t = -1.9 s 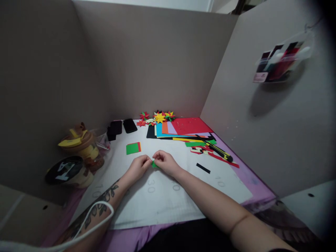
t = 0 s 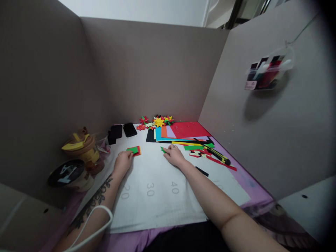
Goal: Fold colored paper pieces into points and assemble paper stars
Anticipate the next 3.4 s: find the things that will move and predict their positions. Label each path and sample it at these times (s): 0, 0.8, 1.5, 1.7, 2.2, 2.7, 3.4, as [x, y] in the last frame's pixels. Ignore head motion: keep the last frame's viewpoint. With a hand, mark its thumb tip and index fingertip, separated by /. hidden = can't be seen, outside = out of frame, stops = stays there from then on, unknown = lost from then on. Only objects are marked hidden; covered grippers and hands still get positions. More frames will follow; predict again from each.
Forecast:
green paper square: [133, 150] [151, 160] [152, 159] [154, 159] stops
left hand: [132, 154]/[134, 155] [150, 159]/[146, 155] [152, 161]/[148, 159] [152, 160]/[150, 159] [153, 162]/[152, 164] [153, 163]/[151, 166] [153, 163]/[150, 167]
right hand: [165, 154]/[162, 149] [158, 161]/[157, 152] [159, 158]/[159, 160] [159, 157]/[161, 159] stops

